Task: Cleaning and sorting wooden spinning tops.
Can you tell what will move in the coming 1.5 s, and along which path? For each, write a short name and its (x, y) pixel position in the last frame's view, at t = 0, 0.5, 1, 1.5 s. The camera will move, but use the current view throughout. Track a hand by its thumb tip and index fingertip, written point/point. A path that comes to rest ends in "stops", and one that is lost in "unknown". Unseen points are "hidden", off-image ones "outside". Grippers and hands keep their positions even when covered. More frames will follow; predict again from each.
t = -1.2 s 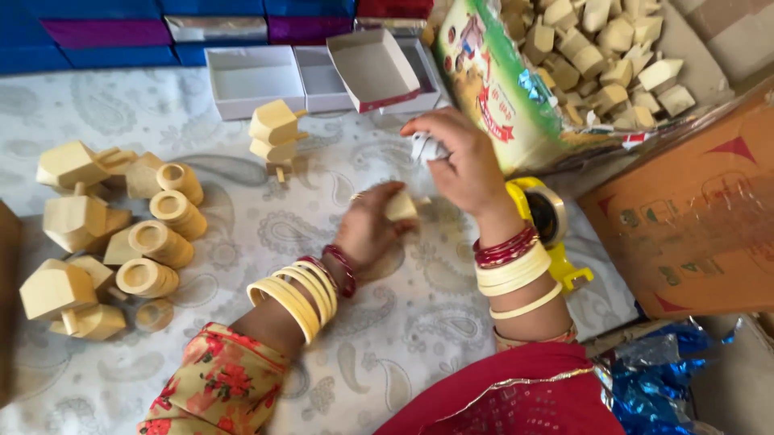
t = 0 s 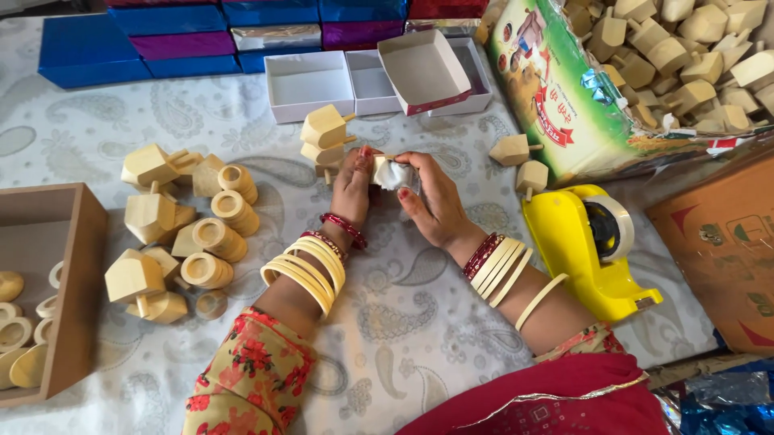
wooden spinning top: (381, 166) (393, 164) (396, 175) (412, 175)
small white cloth: (394, 176) (412, 210) (421, 209) (436, 210)
left hand: (363, 151)/(380, 159) (393, 165)/(389, 144) (410, 187)/(398, 157) (418, 189)/(419, 158)
right hand: (402, 190)/(401, 160) (411, 182)/(414, 167) (415, 179)/(417, 171) (432, 172)/(430, 166)

